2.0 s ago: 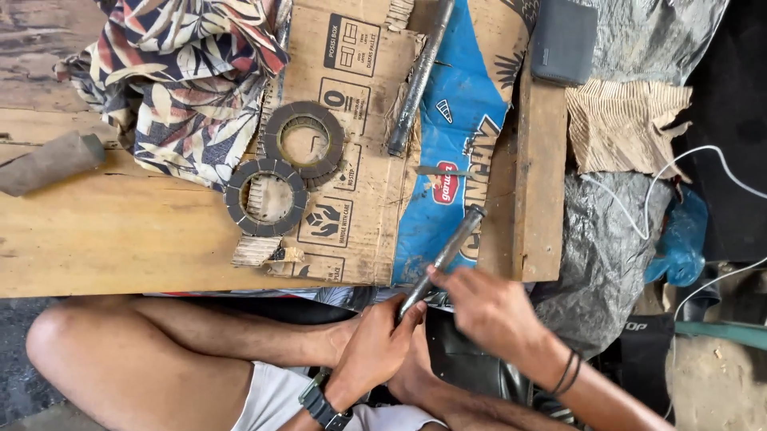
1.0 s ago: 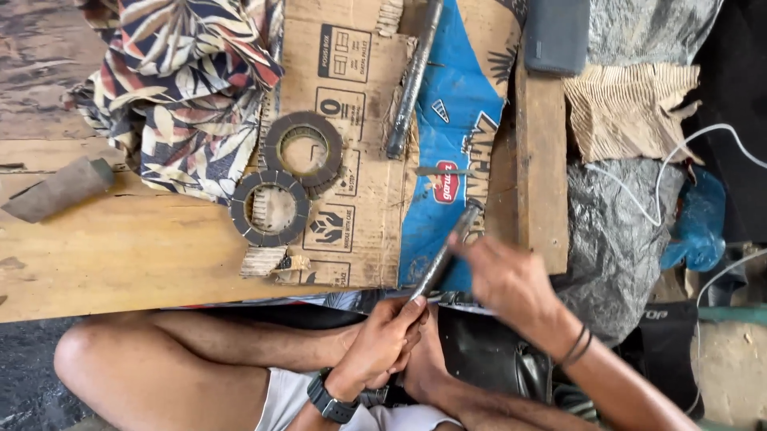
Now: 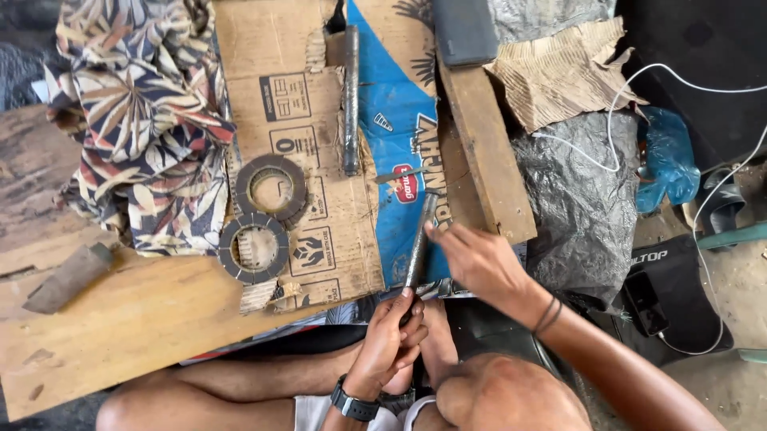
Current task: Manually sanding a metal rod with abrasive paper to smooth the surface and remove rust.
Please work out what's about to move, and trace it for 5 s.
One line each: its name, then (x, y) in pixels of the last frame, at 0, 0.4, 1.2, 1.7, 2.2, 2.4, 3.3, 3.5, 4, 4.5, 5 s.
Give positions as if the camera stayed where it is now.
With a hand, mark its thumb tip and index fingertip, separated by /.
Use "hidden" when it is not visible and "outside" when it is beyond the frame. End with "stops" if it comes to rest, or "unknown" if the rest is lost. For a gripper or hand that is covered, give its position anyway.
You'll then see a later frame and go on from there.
small folded sandpaper piece: hidden hidden hidden hidden (448, 217) (440, 215) (439, 213) (436, 228) (432, 217) stops
right hand: (448, 245)/(429, 220) (441, 239)/(423, 216) (430, 301)/(425, 260) (435, 295)/(415, 267) (463, 230)/(451, 217) (451, 225)/(440, 215) (417, 206)/(439, 221) (412, 219)/(437, 238) (412, 204)/(439, 225) (409, 207)/(433, 225) (410, 204)/(432, 223)

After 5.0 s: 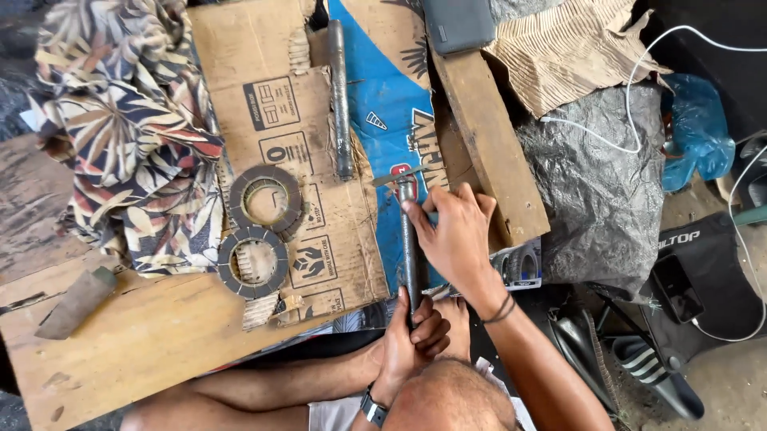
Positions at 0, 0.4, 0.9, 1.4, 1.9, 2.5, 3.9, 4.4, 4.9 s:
metal rod: (410, 254) (408, 246) (411, 243) (414, 247) (413, 254) (418, 256) (426, 252) stops
small folded sandpaper piece: (431, 217) (430, 252) (432, 260) (432, 265) (432, 230) (437, 213) (444, 241) (450, 280) (445, 244)
left hand: (397, 287)/(413, 321) (394, 282)/(412, 317) (399, 281)/(422, 311) (408, 288)/(427, 314) (415, 289)/(428, 316) (421, 286)/(435, 315) (433, 281)/(438, 320) stops
right hand: (405, 204)/(430, 222) (406, 238)/(430, 256) (405, 249)/(429, 265) (408, 252)/(432, 270) (406, 220)/(430, 239) (412, 210)/(438, 228) (418, 233)/(442, 251) (426, 277)/(449, 289) (420, 238)/(442, 247)

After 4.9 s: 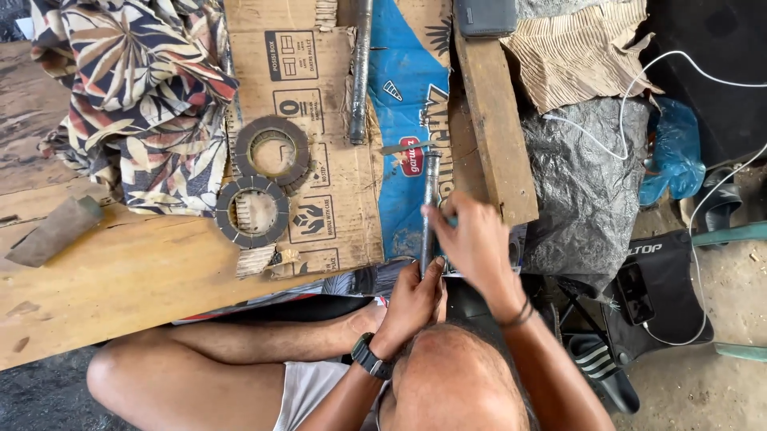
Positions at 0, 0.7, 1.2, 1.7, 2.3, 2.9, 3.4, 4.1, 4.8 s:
metal rod: (429, 227) (433, 224) (434, 229) (435, 231) (430, 233) (444, 226) (427, 232) (404, 238) (415, 221)
small folded sandpaper piece: (449, 220) (451, 246) (458, 209) (453, 219) (446, 209) (459, 257) (426, 269) (476, 163) (441, 186)
left hand: (434, 259)/(436, 293) (440, 264)/(441, 290) (442, 269)/(445, 293) (446, 269)/(443, 299) (449, 269)/(445, 303) (456, 282)/(452, 310) (408, 289)/(397, 251) (397, 266)/(411, 284) (407, 237)/(427, 268)
right hand: (426, 210)/(445, 223) (429, 241)/(446, 251) (434, 200)/(461, 221) (430, 210)/(453, 226) (424, 200)/(442, 213) (442, 265)/(452, 255) (453, 284)/(449, 268) (468, 174)/(482, 170) (432, 187)/(443, 192)

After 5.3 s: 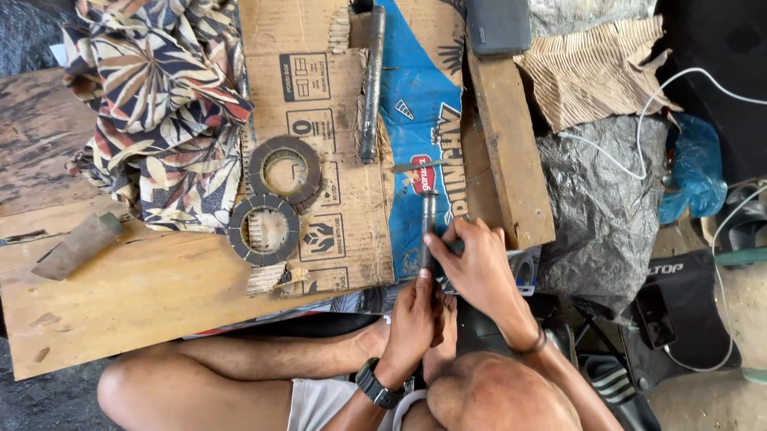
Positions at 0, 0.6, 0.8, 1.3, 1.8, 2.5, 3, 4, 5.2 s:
small folded sandpaper piece: (452, 245) (452, 226) (453, 251) (450, 252) (453, 255) (451, 221) (451, 224) (453, 225) (447, 225)
right hand: (427, 242)/(450, 258) (428, 215)/(454, 236) (429, 240)/(455, 259) (425, 245)/(449, 264) (426, 246)/(448, 267) (424, 213)/(448, 232) (425, 214)/(448, 235) (426, 218)/(452, 236) (420, 215)/(440, 231)

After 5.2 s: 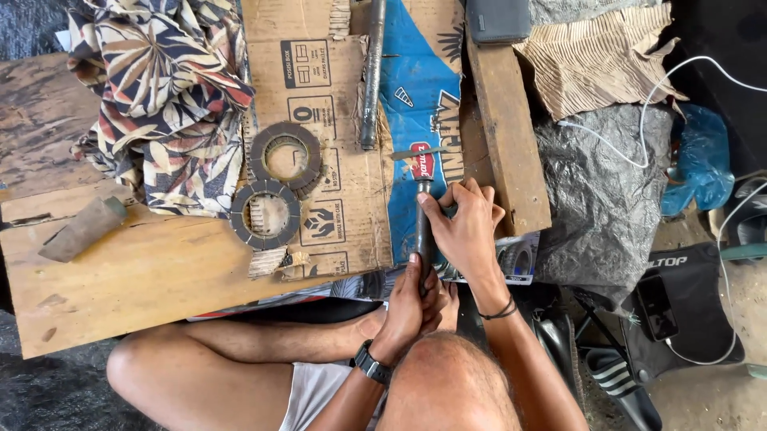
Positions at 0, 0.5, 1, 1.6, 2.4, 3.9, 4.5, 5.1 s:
small folded sandpaper piece: (447, 210) (443, 202) (444, 204) (439, 197) (447, 243) (438, 191) (435, 189) (427, 185)
right hand: (420, 199)/(441, 216) (417, 193)/(440, 209) (419, 196)/(442, 209) (416, 194)/(439, 208) (418, 235)/(446, 252) (414, 188)/(435, 200) (412, 183)/(436, 201) (402, 179)/(422, 193)

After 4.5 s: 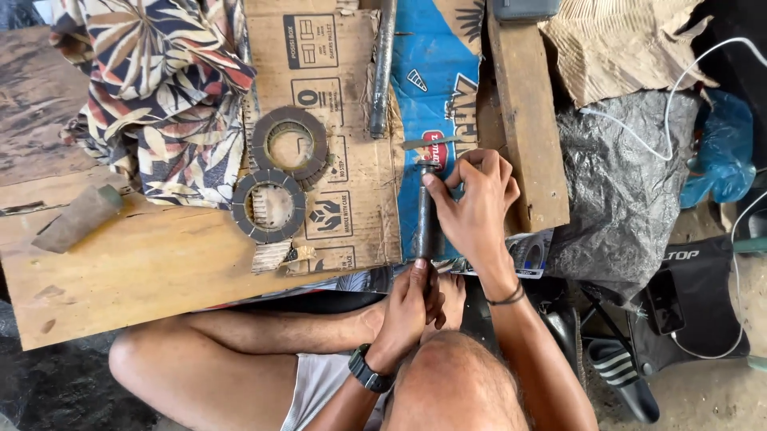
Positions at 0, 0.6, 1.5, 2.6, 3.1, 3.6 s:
small folded sandpaper piece: (451, 188) (442, 183) (457, 209) (452, 189) (459, 206) (451, 253)
left hand: (419, 259)/(432, 290) (420, 263)/(434, 291) (433, 270)/(439, 292) (425, 267)/(436, 301) (416, 259)/(430, 292) (404, 255)/(428, 282)
right hand: (426, 181)/(451, 200) (417, 176)/(437, 192) (428, 199)/(454, 220) (426, 182)/(449, 198) (429, 199)/(457, 220) (418, 250)/(451, 261)

